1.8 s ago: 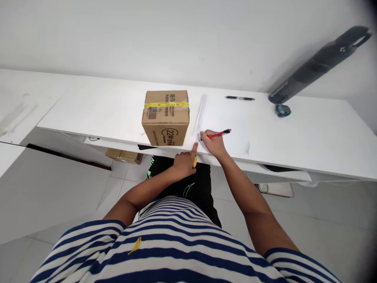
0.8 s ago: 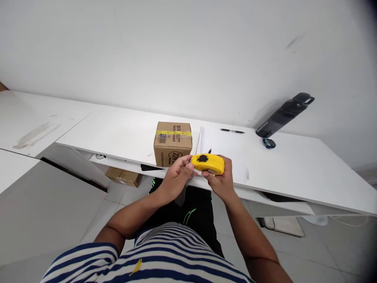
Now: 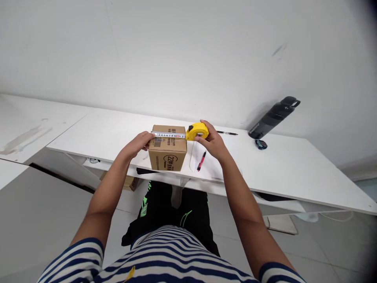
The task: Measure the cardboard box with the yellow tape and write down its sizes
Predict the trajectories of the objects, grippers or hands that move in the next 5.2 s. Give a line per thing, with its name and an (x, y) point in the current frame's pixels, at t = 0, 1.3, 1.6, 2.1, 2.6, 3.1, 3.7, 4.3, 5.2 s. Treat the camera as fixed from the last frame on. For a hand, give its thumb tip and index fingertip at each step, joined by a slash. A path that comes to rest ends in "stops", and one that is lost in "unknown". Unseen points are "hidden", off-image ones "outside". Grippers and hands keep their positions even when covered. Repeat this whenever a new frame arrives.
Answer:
cardboard box with yellow tape: (168, 147) (171, 154) (173, 156) (174, 155) (174, 155) (174, 155) (174, 155) (161, 156) (173, 151)
yellow tape measure: (198, 131) (173, 117) (167, 116) (169, 128) (192, 150) (190, 160) (194, 154) (210, 150) (190, 142)
left hand: (155, 135)/(150, 140) (167, 135)/(163, 132) (163, 137)/(159, 131) (166, 135)/(161, 121) (163, 136)/(168, 127) (164, 137)/(171, 127) (163, 137)/(170, 130) (139, 149)/(138, 140) (174, 135)/(166, 148)
right hand: (194, 139)/(197, 122) (168, 119)/(177, 106) (164, 119)/(167, 110) (167, 132)/(166, 119) (183, 150)/(187, 138) (186, 163)/(193, 149) (190, 157)/(197, 142) (216, 146)/(210, 146) (185, 155)/(191, 128)

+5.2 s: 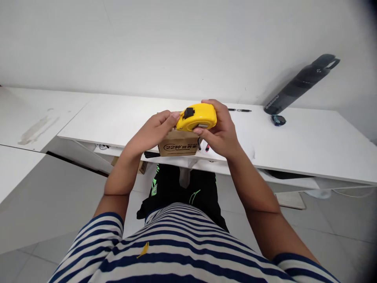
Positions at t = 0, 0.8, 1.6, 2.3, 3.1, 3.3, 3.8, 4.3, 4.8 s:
yellow tape measure: (197, 118) (212, 115) (227, 137) (203, 172) (198, 168) stops
red pen: (208, 147) (208, 147) (208, 147) (210, 140) (229, 145) (224, 144) stops
left hand: (178, 111)/(171, 127) (163, 122)/(157, 133) (171, 146)/(176, 127) (208, 179)/(205, 151) (203, 172)/(201, 150) (202, 171)/(199, 151) stops
right hand: (192, 132)/(197, 101) (212, 122)/(210, 106) (219, 145)/(237, 126) (223, 135)/(214, 129) (211, 135)/(208, 138) (205, 138)/(209, 144) (202, 139)/(210, 148) (204, 140)/(211, 149) (204, 139)/(214, 148)

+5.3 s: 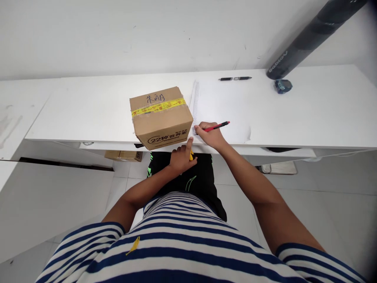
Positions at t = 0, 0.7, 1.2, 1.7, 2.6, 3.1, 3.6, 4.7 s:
cardboard box with yellow tape: (161, 118) (161, 118) (161, 118) (161, 118) (156, 182) (149, 157) (117, 164) (144, 118)
yellow tape measure: (191, 157) (191, 156) (191, 156) (191, 167) (169, 146) (169, 166) (165, 185) (180, 91)
red pen: (214, 127) (215, 128) (214, 127) (205, 119) (198, 121) stops
left hand: (195, 158)/(189, 138) (195, 158)/(188, 138) (194, 158)/(188, 138) (200, 178)/(194, 143) (141, 149)/(143, 127) (142, 161)/(136, 156) unknown
right hand: (193, 126)/(204, 134) (195, 126)/(206, 134) (193, 125)/(204, 134) (205, 115)/(204, 110) (167, 161)/(158, 141) (164, 171)/(165, 162) (167, 196)/(158, 172) (179, 93)/(179, 75)

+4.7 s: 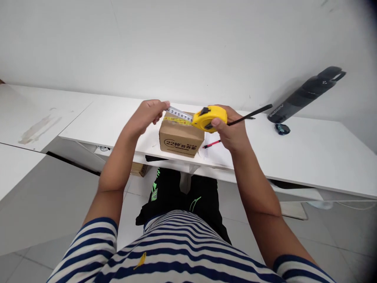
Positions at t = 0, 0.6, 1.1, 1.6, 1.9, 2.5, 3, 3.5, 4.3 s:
yellow tape measure: (210, 119) (219, 123) (206, 143) (175, 140) (179, 138) (187, 134) (177, 144) (219, 145) (210, 138)
left hand: (169, 105)/(159, 117) (170, 118)/(164, 129) (177, 92)/(172, 98) (194, 110)/(189, 115) (195, 112)/(189, 117) (196, 114)/(190, 119) (197, 114)/(191, 119) (205, 123)/(210, 115) (150, 124)/(148, 121)
right hand: (212, 120)/(210, 109) (215, 127)/(217, 117) (202, 141)/(206, 131) (162, 146)/(177, 126) (170, 144)/(182, 125) (174, 143)/(187, 125) (167, 150)/(179, 133) (206, 152)/(236, 138) (202, 147)/(215, 129)

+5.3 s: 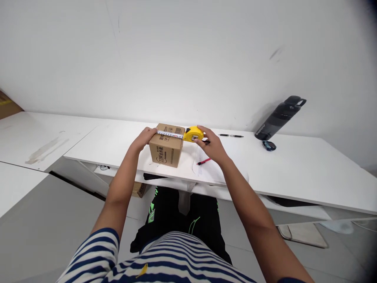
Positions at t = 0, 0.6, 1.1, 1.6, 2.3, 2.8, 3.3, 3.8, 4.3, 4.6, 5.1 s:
yellow tape measure: (194, 134) (193, 132) (193, 133) (194, 133) (199, 150) (183, 187) (195, 182) (195, 184) stops
red pen: (204, 161) (204, 161) (204, 161) (204, 161) (204, 161) (204, 161) (211, 152) (210, 154) (211, 154) (216, 162) (210, 159)
left hand: (158, 128)/(154, 133) (158, 128)/(151, 128) (159, 128)/(154, 131) (160, 128)/(155, 133) (156, 132)/(151, 119) (192, 197)/(188, 182) (200, 192)/(197, 177) (199, 193)/(199, 177) (201, 193)/(199, 172) (201, 194)/(200, 176) (202, 195)/(199, 182)
right hand: (196, 140)/(197, 127) (193, 141)/(195, 123) (193, 140)/(197, 122) (194, 141)/(197, 124) (198, 157)/(206, 151) (198, 199)/(190, 182) (219, 156)/(216, 153) (208, 159)/(211, 150) (211, 155)/(212, 148) (205, 151)/(204, 157) (195, 158)/(201, 167)

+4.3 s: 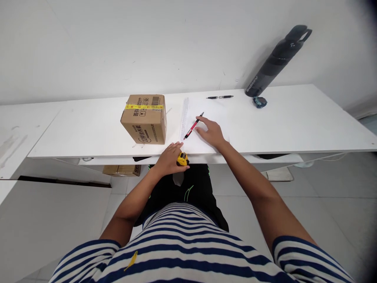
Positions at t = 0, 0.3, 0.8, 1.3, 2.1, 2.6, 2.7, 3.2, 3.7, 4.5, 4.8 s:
yellow tape measure: (183, 160) (183, 160) (184, 160) (185, 161) (185, 161) (184, 161) (184, 161) (185, 162) (184, 160) (171, 130) (167, 133)
red pen: (194, 126) (200, 136) (195, 134) (194, 134) (195, 134) (196, 134) (195, 135) (196, 135) (202, 134) (201, 123) (201, 123)
left hand: (188, 168)/(185, 147) (189, 169)/(186, 151) (190, 169)/(186, 157) stops
right hand: (195, 127)/(195, 118) (188, 124)/(187, 131) (178, 133)/(186, 141) (179, 134)/(186, 142) (181, 134)/(189, 142) (182, 135)/(190, 141) (182, 134)/(191, 141) (182, 134)/(192, 141) (187, 125)/(190, 136) (167, 143)/(176, 119) (165, 143)/(166, 120)

